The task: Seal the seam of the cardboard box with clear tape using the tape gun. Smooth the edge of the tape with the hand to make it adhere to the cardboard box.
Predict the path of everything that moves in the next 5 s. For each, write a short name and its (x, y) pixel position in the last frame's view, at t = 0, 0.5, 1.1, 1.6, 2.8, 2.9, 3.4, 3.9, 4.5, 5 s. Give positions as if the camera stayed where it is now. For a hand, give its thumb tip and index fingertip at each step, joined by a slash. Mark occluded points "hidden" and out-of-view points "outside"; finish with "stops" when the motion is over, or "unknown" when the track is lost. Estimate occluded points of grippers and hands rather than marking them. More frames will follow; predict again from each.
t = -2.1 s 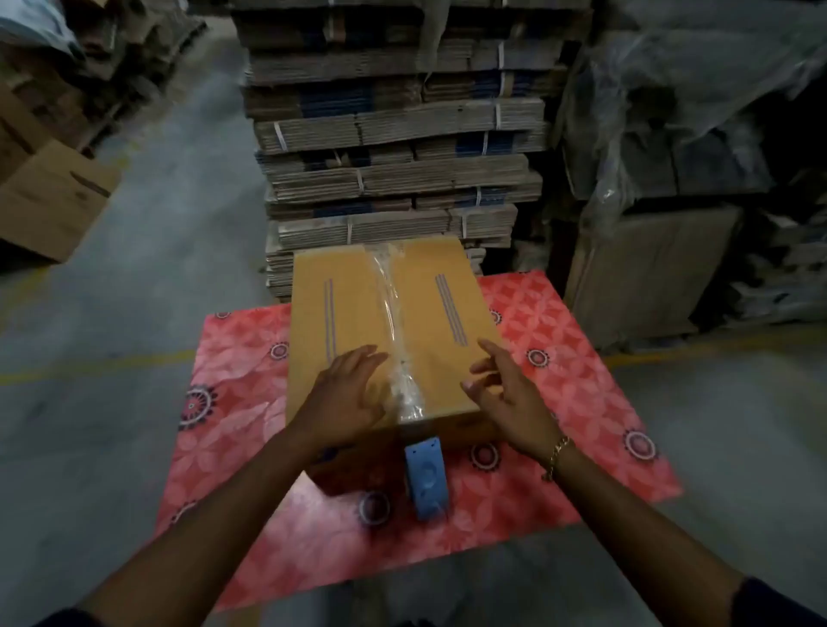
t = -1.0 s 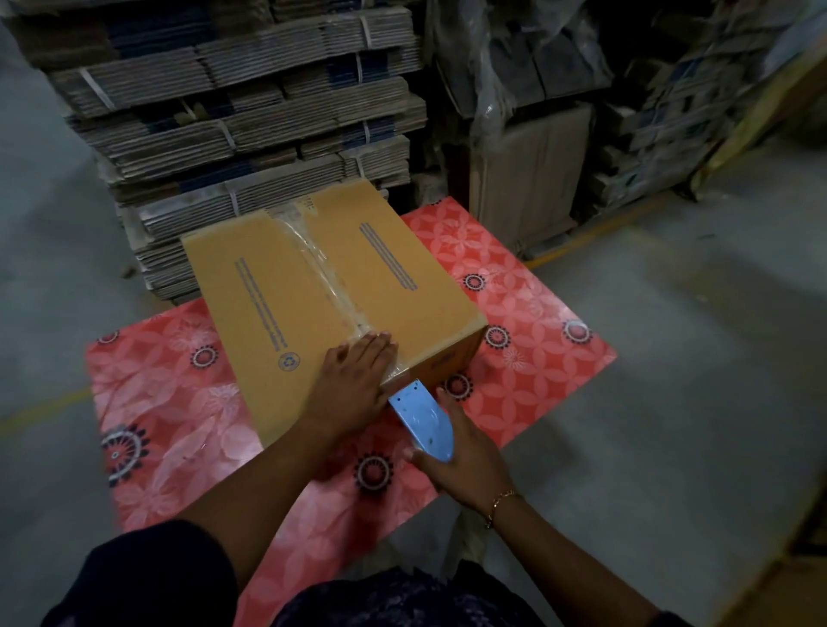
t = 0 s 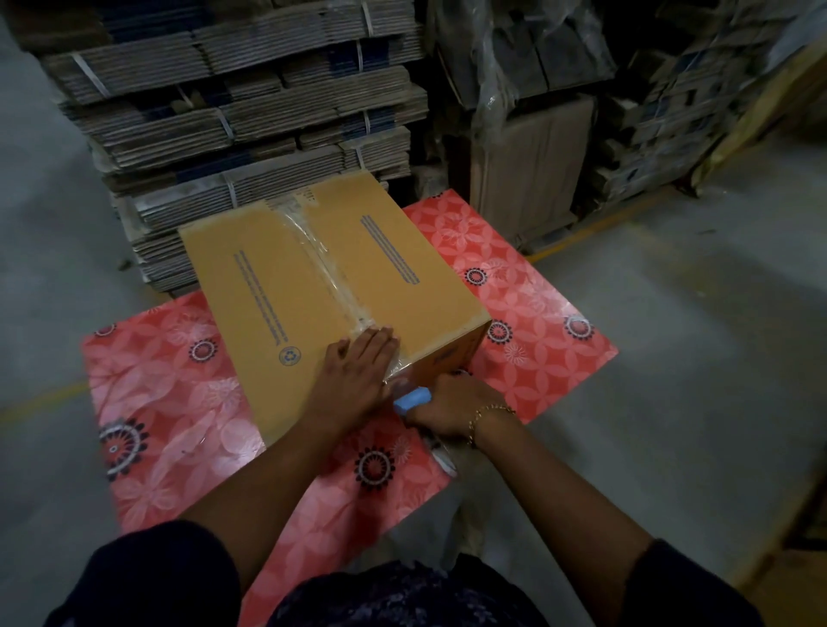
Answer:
blue tape gun with clear tape roll: (426, 420) (429, 414) (437, 423) (466, 463) (423, 451) stops
left hand: (399, 378)/(387, 342) (398, 377)/(389, 342) (386, 391)/(388, 347) (393, 378)/(389, 343) (396, 377)/(390, 339) (393, 381)/(398, 340) (394, 398)/(407, 380) (388, 405)/(396, 380) (393, 374)/(371, 337) (401, 377)/(369, 339)
right hand: (396, 410)/(407, 406) (398, 400)/(413, 395) (409, 411)/(430, 400) (478, 497)/(470, 427) (413, 393)/(420, 398) (413, 391)/(420, 398) (406, 386)/(413, 392) (402, 378)/(410, 389) (438, 357)/(428, 333) (396, 370)/(380, 326)

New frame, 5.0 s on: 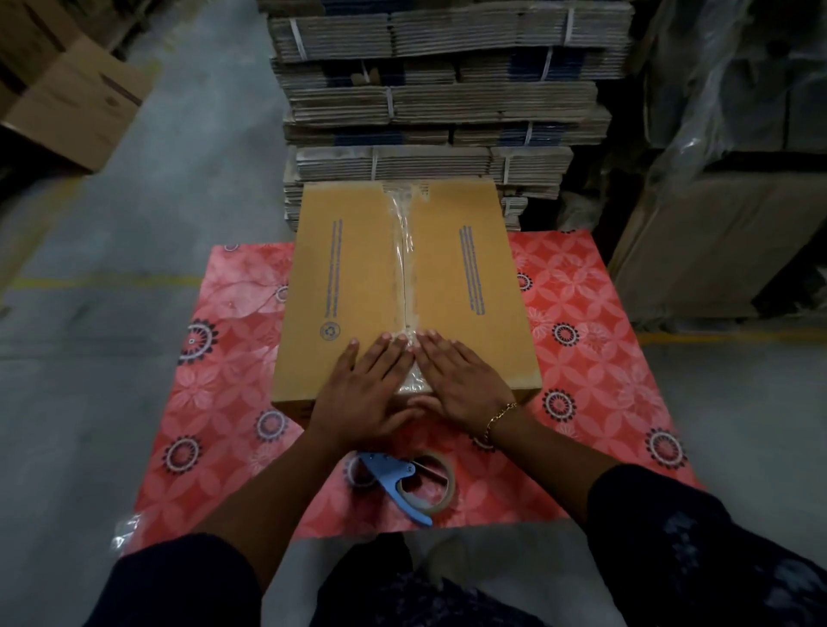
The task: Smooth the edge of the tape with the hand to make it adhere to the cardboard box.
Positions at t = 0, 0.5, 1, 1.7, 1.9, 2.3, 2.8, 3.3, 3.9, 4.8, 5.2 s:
brown cardboard box: (404, 295) (404, 295) (404, 295) (371, 296) (317, 291) (307, 302) (298, 311) stops
blue tape gun with clear tape roll: (410, 485) (410, 485) (410, 485) (410, 485) (410, 485) (410, 485) (412, 467) (330, 303) (259, 208) (361, 306) (389, 334)
left hand: (414, 404)/(405, 352) (410, 397)/(401, 351) (364, 381)/(346, 337) (286, 371)/(255, 357) (220, 370)/(185, 354) (235, 370)/(215, 336) (326, 366)/(327, 362) (308, 281)/(373, 321) (251, 201)/(299, 207) (349, 293)/(365, 296) (363, 326)/(363, 303)
right hand: (412, 395)/(422, 345) (426, 398)/(419, 341) (468, 375)/(485, 329) (451, 364)/(474, 341) (393, 364)/(418, 333) (438, 412)/(451, 428) (437, 473)/(445, 465) (355, 257)/(351, 206) (251, 292)/(248, 325) (358, 394)/(348, 409) (367, 404)/(360, 419)

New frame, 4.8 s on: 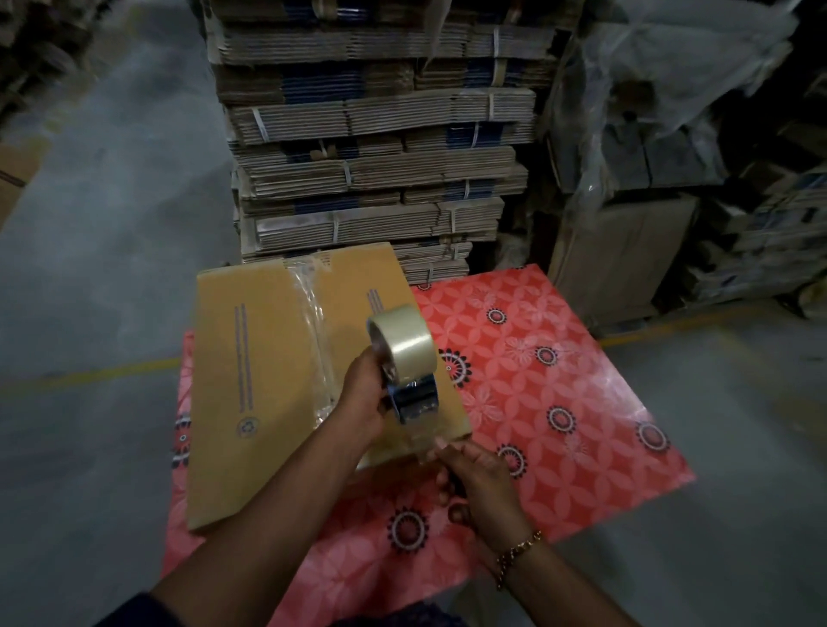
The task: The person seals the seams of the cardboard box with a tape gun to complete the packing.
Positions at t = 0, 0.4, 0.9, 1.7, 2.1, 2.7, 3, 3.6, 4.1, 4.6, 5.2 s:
blue tape gun with clear tape roll: (404, 362) (418, 384) stops
left hand: (390, 351)/(408, 352) (394, 381)/(386, 360) (411, 467)/(417, 441) (412, 460)/(418, 452) (425, 465)/(425, 450) (422, 452)/(415, 465) (423, 450)/(417, 459) (428, 447)/(420, 458) (432, 438)/(439, 456) (432, 440)/(449, 464) (432, 455)/(444, 468)
right hand: (435, 445)/(429, 461) (434, 454)/(430, 471) (433, 454)/(430, 469) (448, 456)/(445, 449) (449, 456)/(447, 452) (446, 453)/(450, 455) (452, 443)/(456, 429) (431, 440)/(435, 457) (439, 440)/(439, 458) (438, 437)/(451, 466) (458, 447)/(457, 470)

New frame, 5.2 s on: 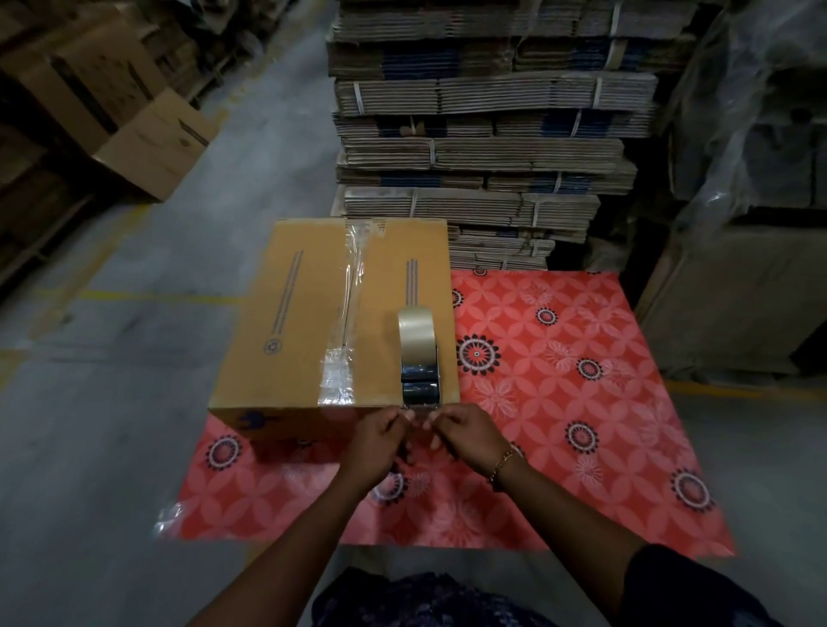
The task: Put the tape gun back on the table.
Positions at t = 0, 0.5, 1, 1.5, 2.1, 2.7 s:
blue tape gun with clear tape roll: (417, 353) (420, 352) (495, 352) (596, 374) (590, 367) (598, 363)
left hand: (407, 413)/(416, 429) (398, 416)/(392, 429) (445, 366)/(445, 359) (476, 375)/(465, 361) (473, 371)/(461, 365) (479, 360)/(462, 322)
right hand: (434, 414)/(426, 433) (405, 354)/(440, 324) (497, 346)/(506, 346) (610, 363)/(607, 368) (599, 373)/(597, 374) (621, 356)/(629, 346)

